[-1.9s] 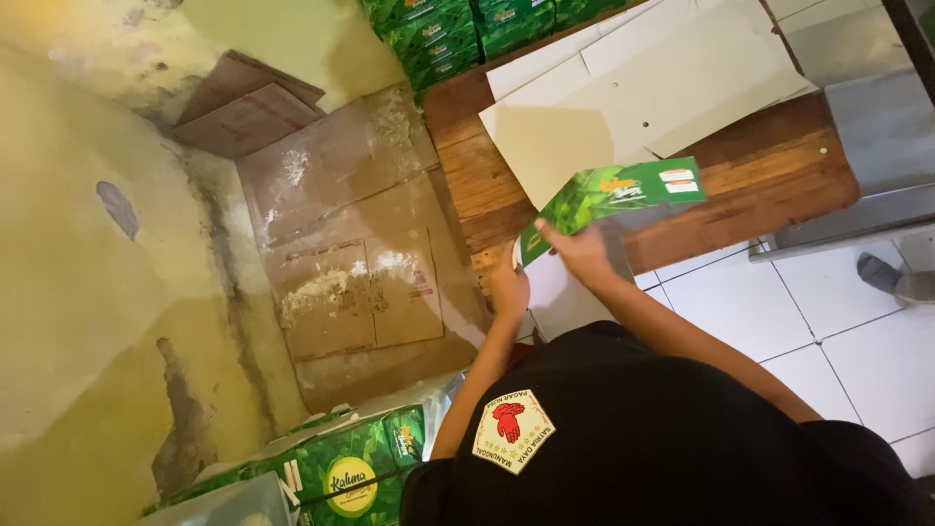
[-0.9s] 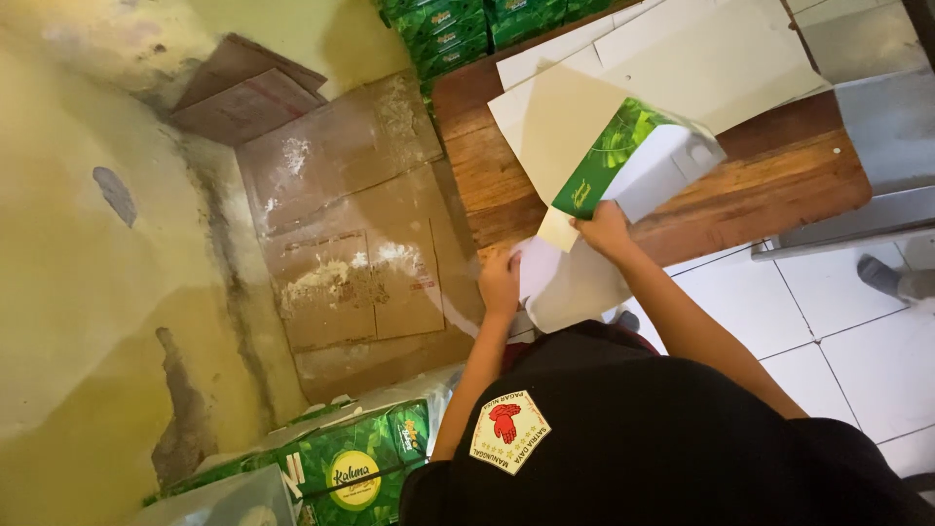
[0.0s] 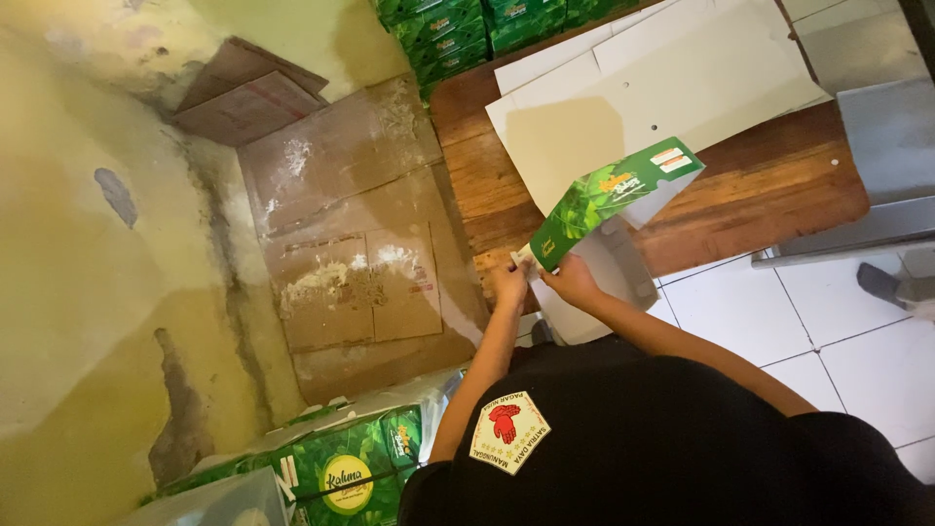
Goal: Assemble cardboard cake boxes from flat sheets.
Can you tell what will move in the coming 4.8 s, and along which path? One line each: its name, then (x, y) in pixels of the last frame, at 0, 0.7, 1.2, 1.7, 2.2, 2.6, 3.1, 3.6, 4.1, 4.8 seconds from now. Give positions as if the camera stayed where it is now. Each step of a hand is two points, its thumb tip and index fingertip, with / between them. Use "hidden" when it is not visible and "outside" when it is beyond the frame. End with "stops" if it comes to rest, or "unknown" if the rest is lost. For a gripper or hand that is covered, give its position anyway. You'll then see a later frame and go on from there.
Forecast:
green cardboard cake box: (599, 234) (598, 242) (593, 249) (591, 248) (589, 249) (591, 264) (591, 266) (593, 270) (587, 266) (568, 282)
left hand: (529, 259)/(527, 268) (524, 274)/(522, 275) (522, 278)/(520, 288) (521, 282)/(518, 286) (520, 284)/(517, 286) (518, 281)/(512, 284) (514, 285)/(512, 281) (524, 274)/(522, 272) (522, 284)/(514, 258) (510, 270)/(512, 259)
right hand: (543, 271)/(549, 263) (543, 279)/(546, 277) (539, 290)/(545, 285) (541, 289)/(545, 286) (540, 295)/(543, 292) (551, 292)/(548, 284) (548, 287)/(548, 278) (531, 284)/(533, 280) (557, 275)/(557, 280) (633, 240)/(624, 252)

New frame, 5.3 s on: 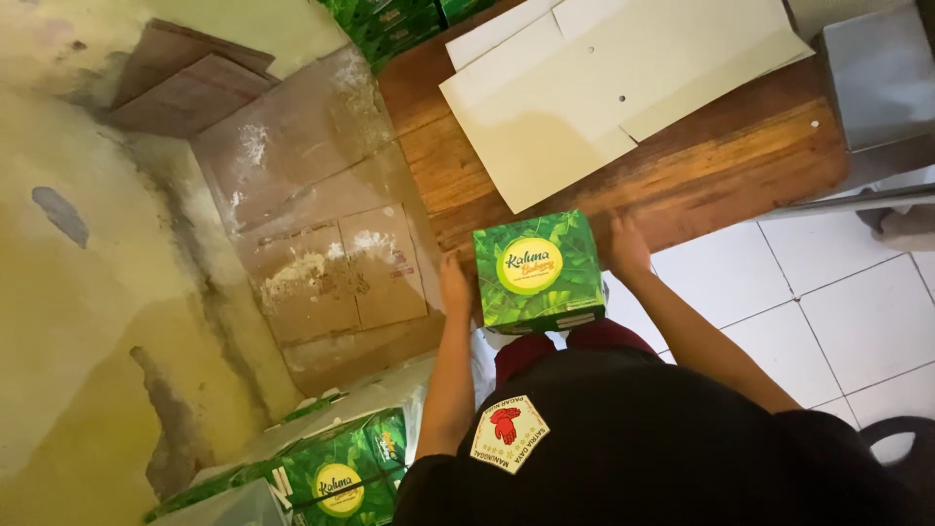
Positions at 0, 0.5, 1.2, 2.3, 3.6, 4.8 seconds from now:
green cardboard cake box: (538, 270) (543, 269) (557, 254) (555, 259) outside outside
left hand: (458, 263)/(458, 246) (482, 300)/(491, 304) (512, 294)/(500, 297) (526, 303)/(506, 301) (555, 129)/(539, 116) (569, 185)/(539, 154)
right hand: (614, 236)/(612, 217) (602, 265)/(609, 272) (609, 255)/(624, 254) (609, 267)/(617, 266) outside outside

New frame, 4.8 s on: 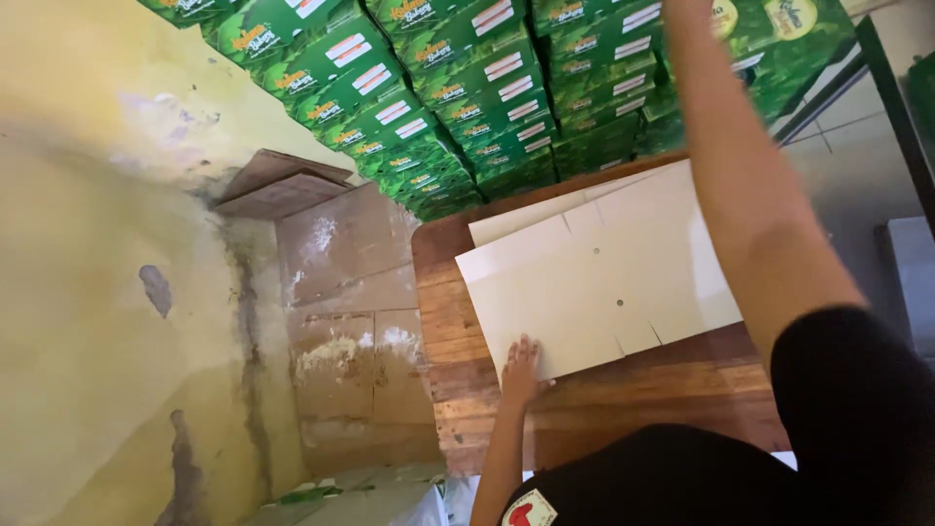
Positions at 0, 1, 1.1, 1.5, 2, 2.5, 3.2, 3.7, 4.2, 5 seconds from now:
green cardboard cake box: (719, 23) (629, 211) stops
green and white cardboard box blank: (609, 278) (586, 316) (571, 329) (539, 363) (501, 360) (506, 353) (497, 360) (504, 366) (486, 370) (477, 380)
left hand: (554, 384)/(536, 342) (495, 393)/(502, 377) (486, 417)/(492, 403) (514, 467)/(518, 468) outside/(511, 471) (491, 481)/(501, 471) (493, 501)/(487, 497) (527, 468)/(518, 478) (538, 470)/(538, 458) (540, 482)/(541, 480)
right hand: (641, 45)/(693, 17) (609, 386)/(646, 366) (595, 390)/(622, 373) (502, 445)/(526, 430) (534, 446)/(541, 433) (532, 456)/(537, 448) (540, 447)/(546, 452) (530, 478)/(537, 481) (543, 473)/(551, 473) (544, 464)/(551, 462)

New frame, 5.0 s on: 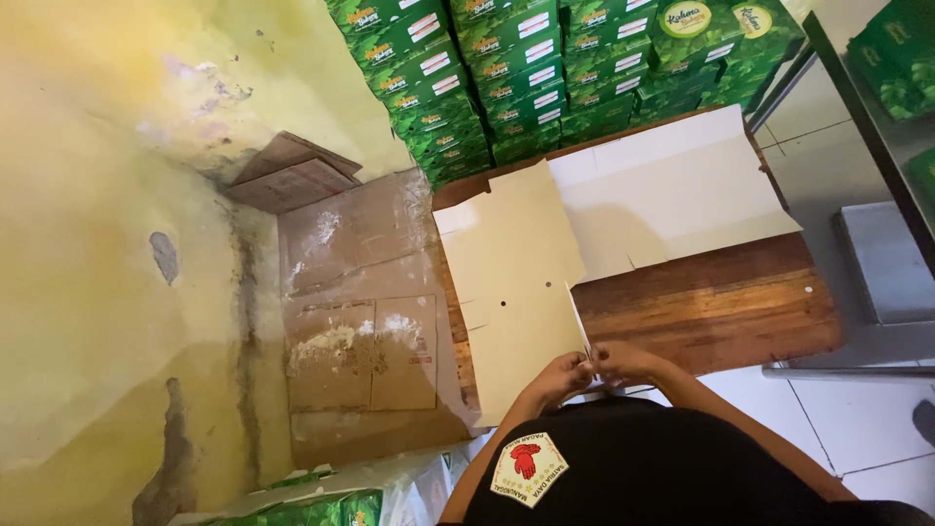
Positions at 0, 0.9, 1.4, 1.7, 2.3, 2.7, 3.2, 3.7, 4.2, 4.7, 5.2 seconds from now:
green and white cardboard box blank: (519, 292) (515, 316) (505, 317) (500, 317) (495, 310) (497, 319) (497, 341) (498, 350) (498, 345) (508, 337) (511, 329)
left hand: (594, 363)/(593, 366) (602, 383)/(600, 385) (580, 354)/(583, 351) (563, 300)/(540, 300) (533, 304)/(524, 293) (551, 329)/(544, 314) (557, 355)/(553, 330) (562, 355)/(560, 342) (559, 346)/(562, 344) (573, 351)/(571, 351) (569, 338)/(568, 342)
right hand: (588, 365)/(594, 365) (582, 359)/(586, 338) (572, 357)/(574, 333) (562, 388)/(565, 348) (582, 355)/(581, 338) (584, 334)/(589, 336) (574, 337)/(580, 351) (573, 349)/(571, 354) (565, 354)/(571, 358) (587, 362)/(589, 362) (576, 332)/(576, 338)

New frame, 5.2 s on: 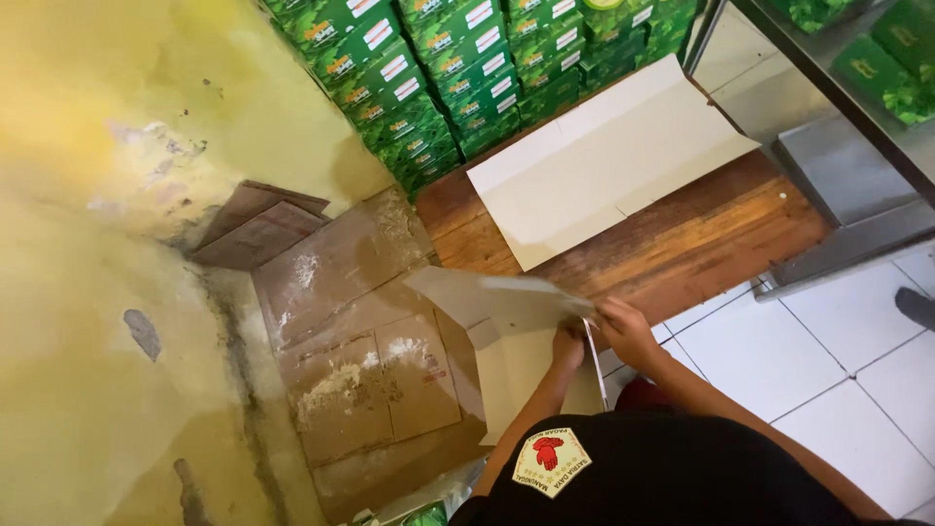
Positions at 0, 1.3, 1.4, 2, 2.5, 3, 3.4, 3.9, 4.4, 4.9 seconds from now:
green and white cardboard box blank: (523, 329) (573, 310) (584, 307) (586, 285) (581, 286) (569, 283) (541, 283) (518, 282) (506, 310) (531, 316)
left hand: (579, 323)/(579, 327) (548, 289)/(542, 287) (559, 290)/(554, 291) (601, 287)/(598, 291) (601, 285)/(594, 290) (592, 285)/(589, 291) (566, 284)/(559, 294) (546, 287)/(542, 285) (551, 287)/(535, 279) (533, 289)/(531, 305)
right hand: (589, 316)/(590, 321) (603, 256)/(607, 254) (604, 257)/(608, 255) (609, 273)/(616, 266) (607, 273)/(614, 270) (599, 268)/(608, 267) (568, 277)/(578, 276) (555, 277)/(567, 274) (556, 286)/(568, 278) (571, 291)/(584, 277)

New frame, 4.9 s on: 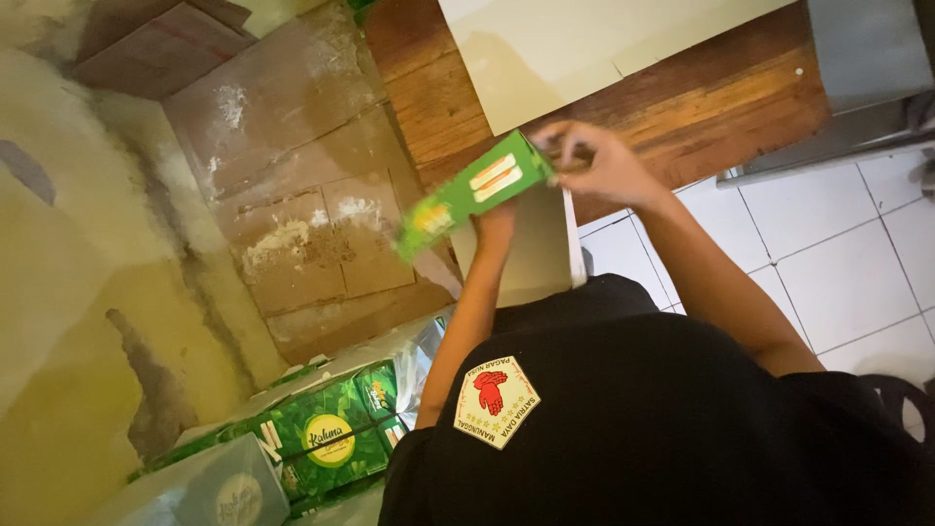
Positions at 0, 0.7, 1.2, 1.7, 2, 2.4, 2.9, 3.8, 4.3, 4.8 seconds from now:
green and white cardboard box blank: (497, 207) (502, 201) (495, 195) (502, 182) (513, 171) (522, 160) (514, 150) (525, 143) (532, 143) (541, 141)
left hand: (500, 174)/(495, 191) (511, 256)/(505, 249) (425, 223)/(408, 211) (438, 212)/(427, 208) (449, 196)/(439, 195) (462, 186)/(455, 183) (485, 184)/(470, 165) (467, 227)/(459, 223) (452, 210)/(447, 208) (455, 175)/(454, 175)
right hand: (550, 183)/(567, 167) (560, 220)/(554, 198) (427, 226)/(443, 222) (458, 210)/(452, 200) (472, 200)/(470, 183) (478, 186)/(479, 170) (473, 165)/(467, 154) (468, 146)/(482, 120) (486, 169)/(501, 188) (493, 157)/(494, 145)

